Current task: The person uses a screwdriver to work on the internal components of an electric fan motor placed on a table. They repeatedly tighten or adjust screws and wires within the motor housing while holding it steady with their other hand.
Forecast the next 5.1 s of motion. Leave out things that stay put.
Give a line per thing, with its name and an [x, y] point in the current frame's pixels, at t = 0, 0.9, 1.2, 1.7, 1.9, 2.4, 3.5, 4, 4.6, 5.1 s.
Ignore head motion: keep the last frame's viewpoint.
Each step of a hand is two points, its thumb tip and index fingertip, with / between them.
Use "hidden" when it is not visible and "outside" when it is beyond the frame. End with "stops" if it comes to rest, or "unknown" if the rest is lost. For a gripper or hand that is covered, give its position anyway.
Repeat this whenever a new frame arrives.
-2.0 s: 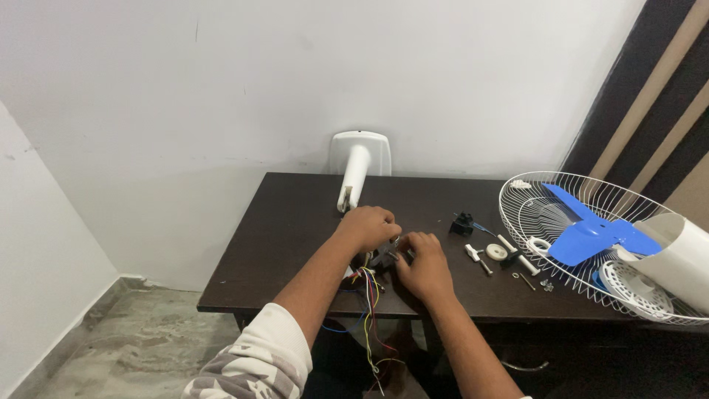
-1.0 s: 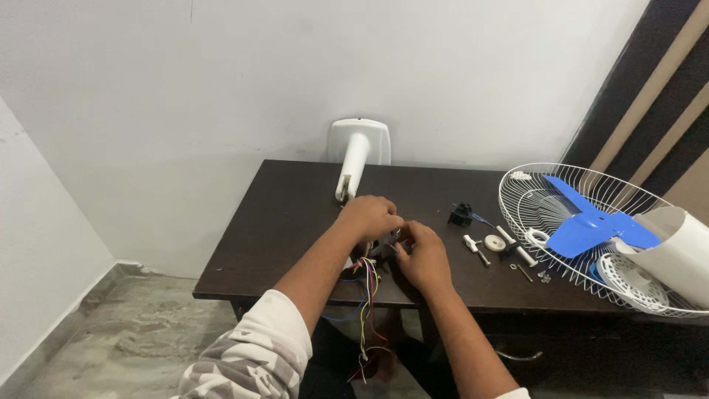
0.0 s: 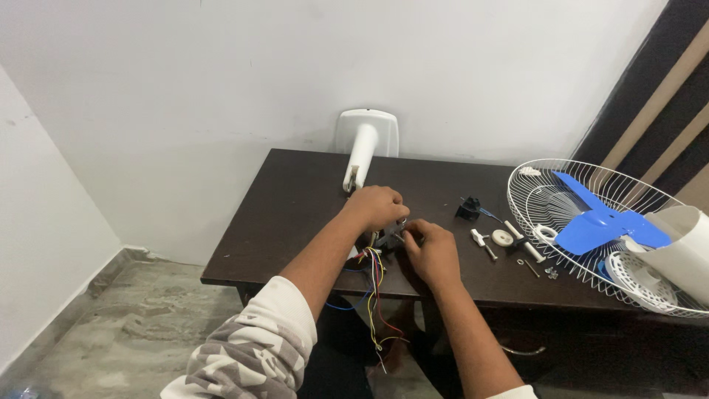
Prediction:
green-handled screwdriver: hidden hidden hidden hidden [421, 242] [421, 242] [421, 242] [421, 242] [431, 233] [436, 239]
long metal screw: hidden hidden [399, 233] [399, 232] [404, 229] [434, 215] [537, 267] [529, 265] stops
left hand: [402, 215]/[396, 216] [403, 215]/[396, 215] [400, 213]/[394, 216] [399, 208]/[394, 211] [396, 209]/[391, 212] [395, 208]/[392, 209] [397, 205]/[394, 203] [398, 207]/[394, 205] [396, 216]/[395, 213] [401, 210]/[390, 176]
right hand: [404, 233]/[407, 226] [405, 234]/[411, 228] [405, 235]/[412, 228] [407, 234]/[413, 229] [408, 233]/[417, 230] [440, 224]/[446, 226] [545, 277]/[553, 275] [484, 274]/[483, 263] [438, 242]/[442, 245] [436, 246]/[445, 236]

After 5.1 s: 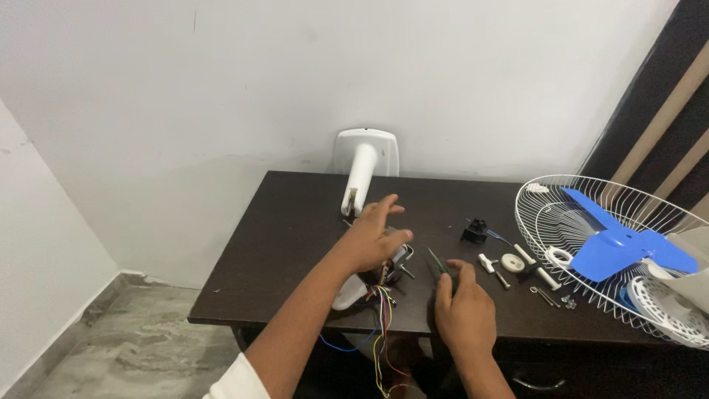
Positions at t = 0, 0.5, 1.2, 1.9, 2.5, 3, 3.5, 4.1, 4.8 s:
grey fan motor with wires: [390, 259] [384, 250] [381, 251] [382, 247] [381, 245] [380, 241] [383, 236] [384, 238] [384, 245]
green-handled screwdriver: [444, 269] [438, 268] [445, 280] [418, 271] [412, 271] [413, 269] [414, 266] [413, 271] [417, 274]
left hand: [406, 236]/[393, 200] [404, 287]/[370, 225] [389, 279]/[363, 227] [392, 274]/[362, 225] [392, 280]/[362, 226] [390, 271]/[363, 226] [393, 263]/[368, 218] [394, 265]/[369, 215] [390, 275]/[370, 222]
right hand: [445, 274]/[453, 263] [440, 277]/[440, 261] [444, 282]/[453, 267] [425, 271]/[421, 280] [424, 269]/[417, 285] [424, 267]/[419, 283] [424, 261]/[420, 275] [423, 260]/[422, 277] [426, 268]/[419, 285]

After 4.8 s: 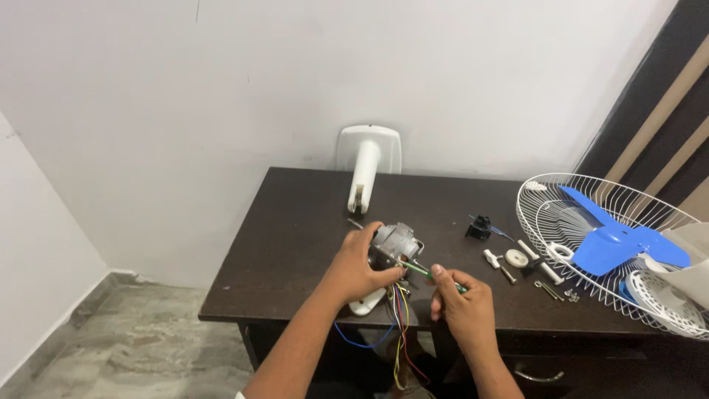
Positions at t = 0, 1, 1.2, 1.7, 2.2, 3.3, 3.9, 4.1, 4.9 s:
green-handled screwdriver: [430, 275] [434, 271] [436, 276] [419, 265] [423, 284] stops
right hand: [436, 268]/[428, 285] [429, 266]/[416, 265] [421, 265]/[412, 262] [423, 272]/[422, 266] [418, 287]/[419, 277] [424, 283]/[421, 279] stops

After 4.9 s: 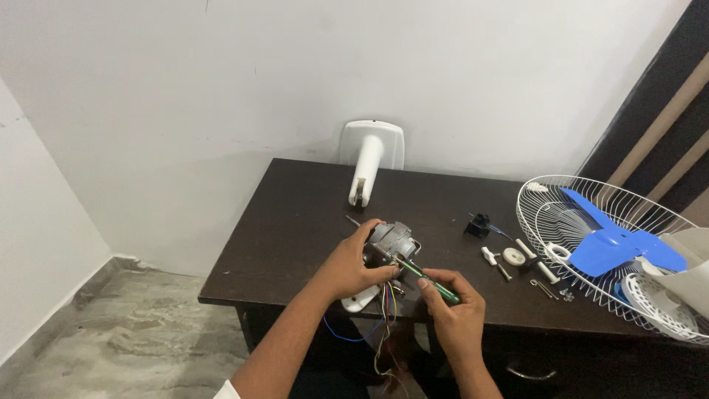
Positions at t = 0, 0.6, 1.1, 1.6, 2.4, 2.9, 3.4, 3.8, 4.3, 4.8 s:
green-handled screwdriver: [427, 279] [428, 279] [427, 279] [424, 278] [419, 282] stops
right hand: [424, 283]/[424, 275] [426, 279]/[424, 274] [425, 279]/[422, 274] [418, 283]/[418, 273] [421, 281]/[418, 277] [419, 286]/[414, 276] [413, 289]/[410, 277] [413, 294]/[408, 283] [413, 293]/[410, 281] [415, 291]/[413, 277]

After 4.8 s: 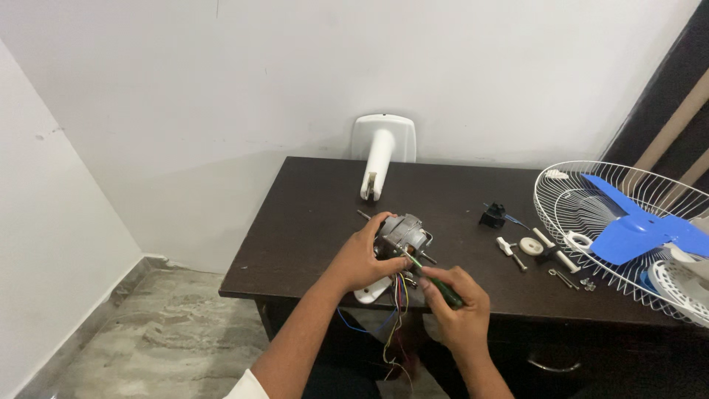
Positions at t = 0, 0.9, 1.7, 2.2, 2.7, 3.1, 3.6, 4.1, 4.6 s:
green-handled screwdriver: [432, 280] [433, 278] [434, 279] [431, 279] [431, 277] [430, 279] [433, 278] [434, 280] [458, 263]
right hand: [427, 284]/[425, 270] [432, 279]/[428, 269] [431, 279]/[432, 276] [428, 281]/[431, 274] [432, 278]/[431, 266] [427, 286]/[423, 277] [424, 282]/[424, 276] [426, 281]/[425, 274] [449, 259]/[449, 248]

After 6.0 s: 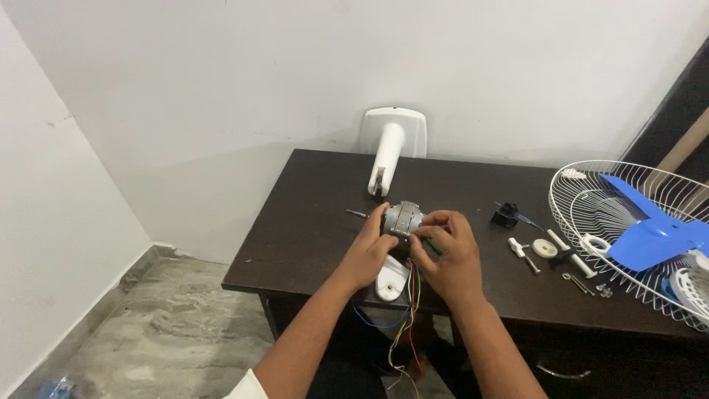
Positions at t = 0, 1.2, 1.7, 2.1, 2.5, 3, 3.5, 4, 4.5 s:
green-handled screwdriver: [432, 246] [436, 243] [433, 239] [432, 246] [430, 244] [430, 244] [437, 246] [472, 237] [449, 250]
left hand: [393, 238]/[385, 203] [388, 227]/[388, 202] [397, 226]/[389, 202] [417, 255]/[383, 198] [420, 250]/[383, 197] [407, 240]/[389, 202] [409, 245]/[388, 198] [406, 243]/[383, 198] [402, 240]/[390, 214]
right hand: [414, 241]/[418, 232] [416, 238]/[423, 234] [443, 232]/[437, 230] [443, 250]/[450, 245] [450, 248]/[455, 244] [428, 253]/[436, 230] [446, 251]/[460, 230] [493, 244]/[475, 255] [473, 246]/[460, 272]

